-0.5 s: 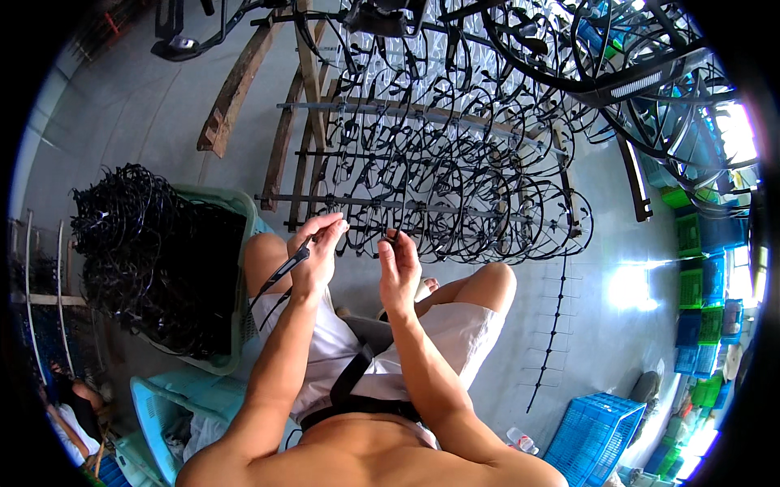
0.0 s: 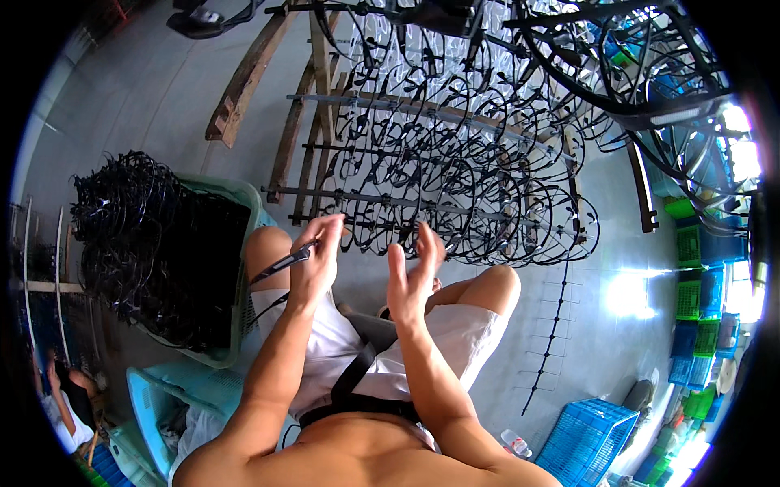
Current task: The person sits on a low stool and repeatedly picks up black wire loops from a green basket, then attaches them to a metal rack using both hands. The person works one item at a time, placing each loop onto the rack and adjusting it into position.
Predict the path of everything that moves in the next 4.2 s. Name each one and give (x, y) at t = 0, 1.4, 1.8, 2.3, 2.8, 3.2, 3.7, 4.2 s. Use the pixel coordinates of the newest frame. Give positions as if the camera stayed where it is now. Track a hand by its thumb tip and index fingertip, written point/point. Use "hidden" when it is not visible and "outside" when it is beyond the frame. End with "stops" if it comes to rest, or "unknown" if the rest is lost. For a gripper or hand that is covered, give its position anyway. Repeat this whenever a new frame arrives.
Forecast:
black plastic eyeglass frame loop: (278, 270) (363, 228) (355, 212) (356, 230) (358, 222) hidden hidden hidden
metal rack rod loaded with black loops: (427, 205) (427, 205) (427, 205) (427, 205) (427, 205) (427, 205) (456, 198) (484, 112)
left hand: (332, 224)/(339, 222) (350, 243)/(351, 232) (347, 246)/(349, 238) (348, 239)/(349, 228) (344, 230)/(349, 223) (292, 201)/(291, 181) (230, 175)/(227, 152) (240, 100)/(236, 86)
right hand: (396, 249)/(419, 231) (381, 190)/(379, 190) (373, 181)/(366, 178) (367, 228)/(369, 211) (356, 237)/(364, 212) (580, 276)/(590, 260) (620, 252)/(627, 242) (632, 190)/(638, 184)

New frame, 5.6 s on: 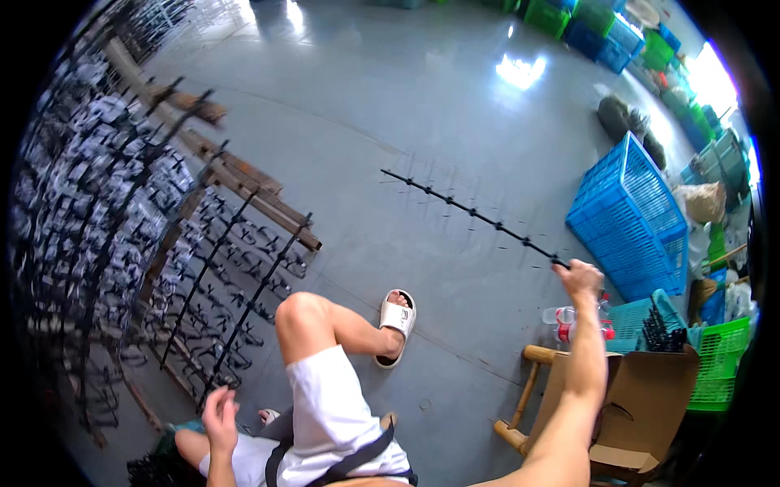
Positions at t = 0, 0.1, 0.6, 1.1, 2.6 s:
empty black rack rod with wire prongs: (473, 213) (496, 208) (347, 361) (213, 330) (224, 312)
left hand: (229, 401)/(227, 390) (238, 375)/(240, 363) (192, 349)/(210, 343) (160, 399)/(164, 395) (220, 461)/(229, 464)
right hand: (557, 270)/(576, 276) (614, 284)/(631, 288) (649, 363)/(673, 367) (325, 220)/(335, 203) (283, 200)/(276, 183)

